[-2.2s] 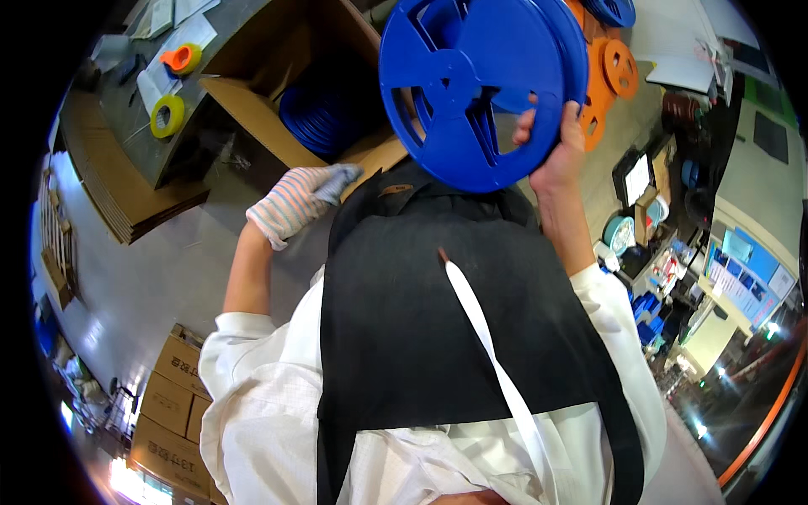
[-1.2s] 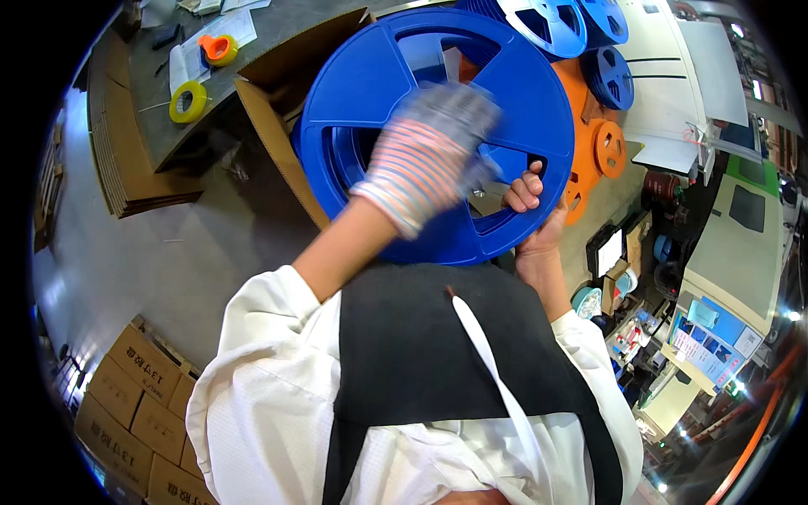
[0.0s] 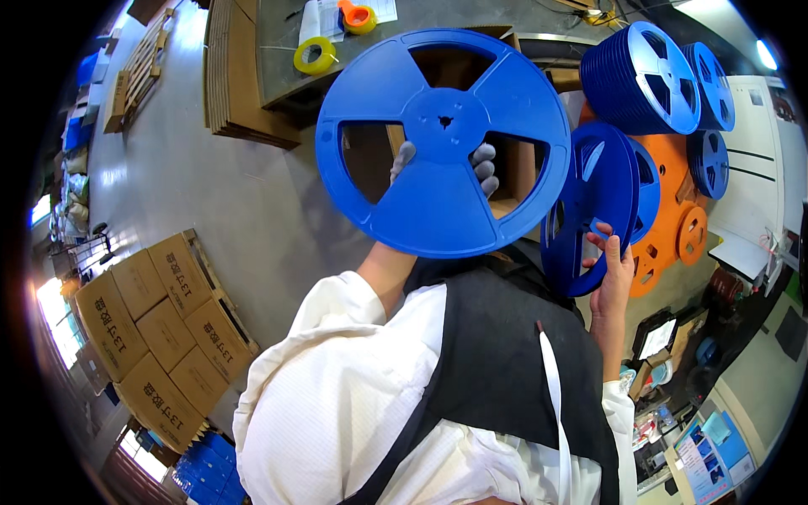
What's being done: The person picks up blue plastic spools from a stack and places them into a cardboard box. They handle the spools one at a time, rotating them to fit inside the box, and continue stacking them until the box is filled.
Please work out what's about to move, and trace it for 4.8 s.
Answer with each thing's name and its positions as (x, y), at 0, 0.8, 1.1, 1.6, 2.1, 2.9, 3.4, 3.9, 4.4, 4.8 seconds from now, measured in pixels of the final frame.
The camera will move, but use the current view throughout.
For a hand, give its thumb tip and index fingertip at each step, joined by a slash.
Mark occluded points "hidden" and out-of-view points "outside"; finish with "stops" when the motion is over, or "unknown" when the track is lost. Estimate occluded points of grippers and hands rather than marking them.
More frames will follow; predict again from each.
blue plastic spool: (444, 129) (471, 136) (439, 147) hidden hidden hidden hidden hidden hidden hidden
blue plastic spool: (588, 205) (604, 218) (605, 195) (526, 184) (554, 167) (466, 138) (464, 171) (520, 143) (506, 106) (445, 127)
left hand: (404, 139)/(482, 139) (454, 139)/(472, 146) (413, 153)/(406, 135) (584, 213)/(590, 166) (469, 149)/(451, 120) (424, 152)/(506, 150) (445, 154)/(489, 157) (421, 163)/(409, 174) (443, 163)/(429, 159) (480, 164)/(471, 150)
right hand: (622, 232)/(604, 222) (651, 278)/(620, 267) (669, 278)/(646, 271) (627, 245)/(607, 256) (651, 232)/(625, 227) (638, 241)/(626, 216) (497, 256)/(495, 213) (559, 166)/(547, 175) (557, 119)/(544, 123) (460, 137)/(460, 135)

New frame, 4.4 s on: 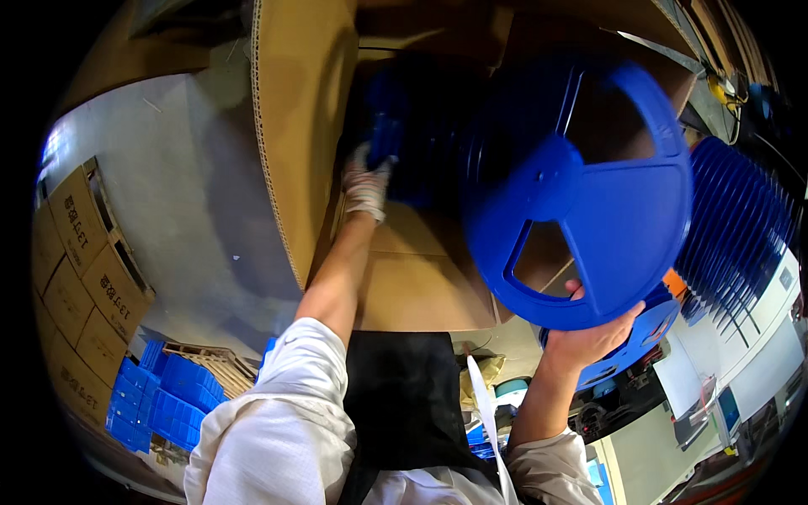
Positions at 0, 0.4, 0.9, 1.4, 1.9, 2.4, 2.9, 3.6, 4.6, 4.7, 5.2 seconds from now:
blue plastic spool: (568, 187) (426, 114) (407, 134) (425, 146) (425, 146) hidden hidden hidden hidden hidden hidden
stack of blue plastic spools: (625, 338) (625, 338) (625, 338) (625, 338) (625, 338) (615, 355) (631, 470) (557, 487) (567, 486) (572, 484) (575, 457)
blue plastic spool: (623, 350) (623, 350) (623, 350) (623, 350) (623, 350) (624, 368) (637, 483) (552, 503) (564, 502) (571, 499) outside
left hand: (399, 165)/(379, 147) (455, 195)/(451, 166) (434, 206)/(429, 183) (378, 267)/(372, 239) (353, 336)/(341, 311) (344, 354)/(331, 334) outside outside outside outside outside
right hand: (639, 304)/(613, 279) (443, 161)/(444, 153) (492, 225)/(505, 204) (501, 357)/(532, 339) (578, 279)/(572, 273) (584, 340)/(586, 331) outside outside outside outside outside

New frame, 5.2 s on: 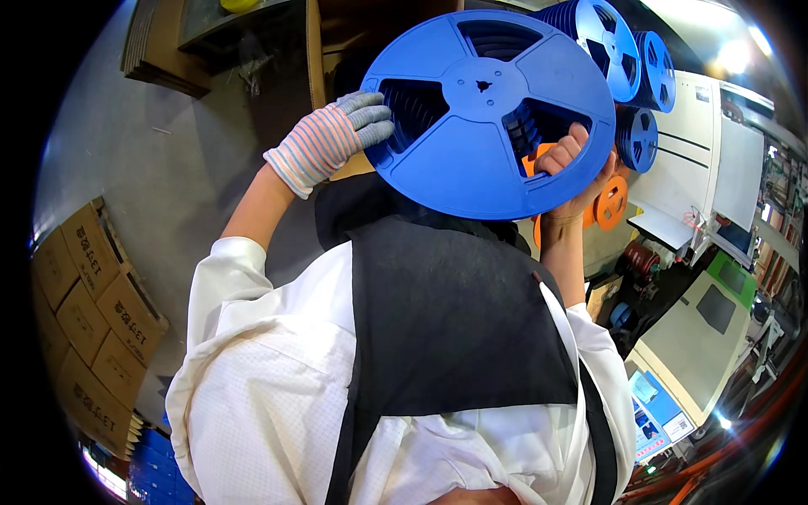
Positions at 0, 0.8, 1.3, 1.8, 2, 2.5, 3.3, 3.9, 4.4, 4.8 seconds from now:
stack of blue plastic spools: (487, 111) (516, 153) (511, 157) (523, 144) (520, 137) (510, 128) (528, 137) (539, 161) (520, 163) (528, 156)
blue plastic spool: (485, 93) (374, 63) (339, 77) hidden hidden hidden hidden hidden hidden hidden
blue plastic spool: hidden (510, 147) (508, 148) (536, 136) (534, 134) (525, 117) (447, 61) (431, 65) (365, 54) (352, 70)
blue plastic spool: hidden hidden hidden hidden hidden hidden hidden (538, 154) (520, 150) (530, 143)
left hand: (361, 133)/(389, 125) (289, 174)/(300, 136) (328, 127)/(324, 113) (382, 113)/(398, 72) (392, 117)/(432, 106) (398, 127)/(415, 118) (369, 157)/(378, 129) (341, 157)/(346, 135) (326, 130)/(325, 117) (342, 123)/(329, 92)
right hand: (621, 155)/(591, 155) (589, 167)/(568, 157) (576, 178)/(561, 167) (632, 228)/(612, 218) (637, 233)/(615, 221) (639, 194)/(616, 188) (610, 138)/(585, 118) (589, 171)/(573, 156) (586, 173)/(572, 167) (605, 194)/(586, 188)

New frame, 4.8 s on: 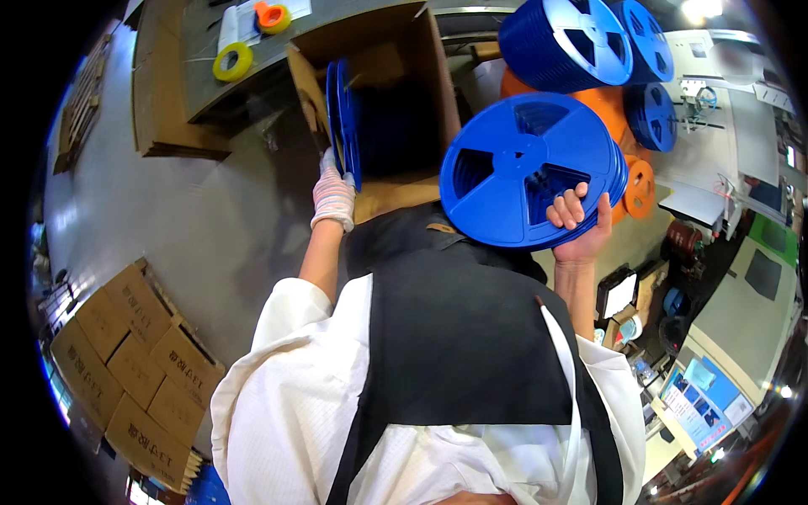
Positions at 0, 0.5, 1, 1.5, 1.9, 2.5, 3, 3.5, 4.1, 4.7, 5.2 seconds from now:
stack of blue plastic spools: (530, 169) (526, 155) (520, 160) (518, 161) (513, 174) (536, 180) (523, 171) (534, 164) (499, 154) (513, 152) (560, 163)
blue plastic spool: (521, 160) (522, 156) (521, 145) (515, 136) (503, 139) (388, 122) (337, 129) (359, 130) hidden hidden hidden
blue plastic spool: hidden hidden hidden hidden hidden (527, 175) (514, 165) (523, 157) (496, 152) (513, 139) (422, 104)
left hand: (347, 176)/(328, 149) (444, 127)/(422, 75) (387, 159)/(376, 127) (395, 166)/(431, 146) (398, 183)/(422, 171) (319, 219)/(333, 187) (324, 197)/(320, 182) (364, 163)/(339, 140) (509, 170)/(507, 112) (415, 208)/(439, 177) (367, 193)/(368, 171)
right hand: (608, 195)/(586, 194) (642, 237)/(610, 241) (643, 204)/(613, 209) (643, 155)/(617, 158) (633, 137)/(589, 124) (591, 159)/(572, 159) (584, 160)/(566, 160) (610, 186)/(582, 183) (633, 211)/(599, 216) (643, 185)/(612, 183) (601, 147)/(571, 141)

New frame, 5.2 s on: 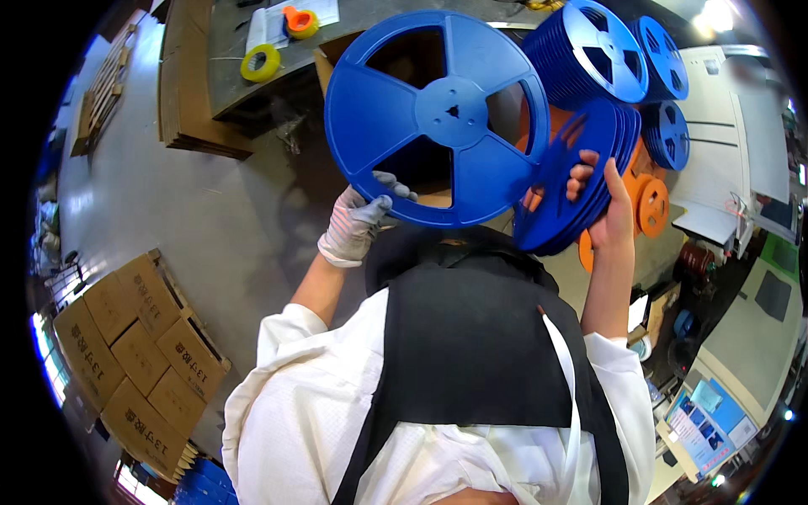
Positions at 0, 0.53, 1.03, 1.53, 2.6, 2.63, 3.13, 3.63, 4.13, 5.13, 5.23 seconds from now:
stack of blue plastic spools: (576, 177) (558, 182) (554, 178) (550, 151) (523, 155) (522, 155) (573, 189) (557, 181) (547, 178) (505, 174) (508, 167)
blue plastic spool: (446, 115) (406, 116) (348, 149) hidden hidden hidden hidden hidden hidden hidden hidden
blue plastic spool: (563, 172) (545, 178) (540, 171) (548, 146) (521, 144) (520, 143) (433, 107) (409, 111) (357, 156) hidden hidden
left hand: (390, 198)/(391, 177) (355, 201)/(355, 180) (352, 184)/(343, 175) (398, 135)/(365, 106) (415, 188)/(450, 176) (415, 187)/(450, 176) (371, 187)/(376, 172) (355, 183)/(360, 169) (381, 184)/(370, 180) (414, 137)/(399, 119) (355, 148)/(339, 138)
right hand: (615, 162)/(586, 156) (597, 177)/(580, 173) (592, 190)/(581, 183) (637, 214)/(622, 190) (637, 192)/(609, 163) (638, 188)/(609, 159) (617, 177)/(593, 165) (603, 177)/(587, 178) (588, 184)/(572, 183) (611, 214)/(584, 193) (617, 216)/(591, 195)

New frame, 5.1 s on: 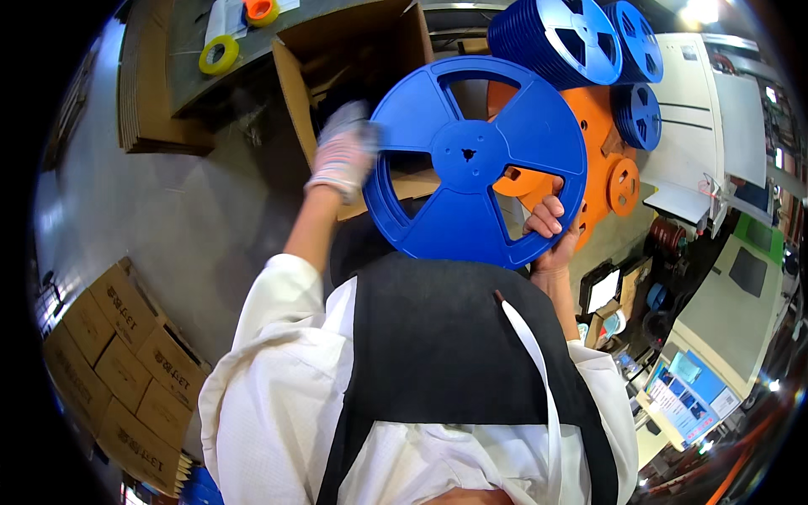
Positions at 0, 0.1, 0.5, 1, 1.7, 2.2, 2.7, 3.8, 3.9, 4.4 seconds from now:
stack of blue plastic spools: (472, 159) (475, 152) (487, 131) (479, 137) (406, 174) (411, 181) (411, 176) (446, 94) (441, 96) (401, 83)
left hand: (375, 125)/(360, 105) (315, 139)/(299, 129) (316, 142)/(303, 129) (315, 146)/(303, 134) (310, 158)/(339, 165) (333, 167)/(350, 179) (330, 164)/(344, 175) (338, 38)/(371, 58) (311, 49)/(349, 65) (246, 99)/(276, 91)
right hand: (584, 199)/(556, 177) (590, 201)/(563, 179) (604, 188)/(577, 160) (594, 182)/(565, 157) (503, 185)/(479, 179) (492, 191)/(469, 185) (494, 181)/(472, 174) (565, 173)/(539, 147) (556, 158)/(528, 136) (525, 100)/(494, 85)

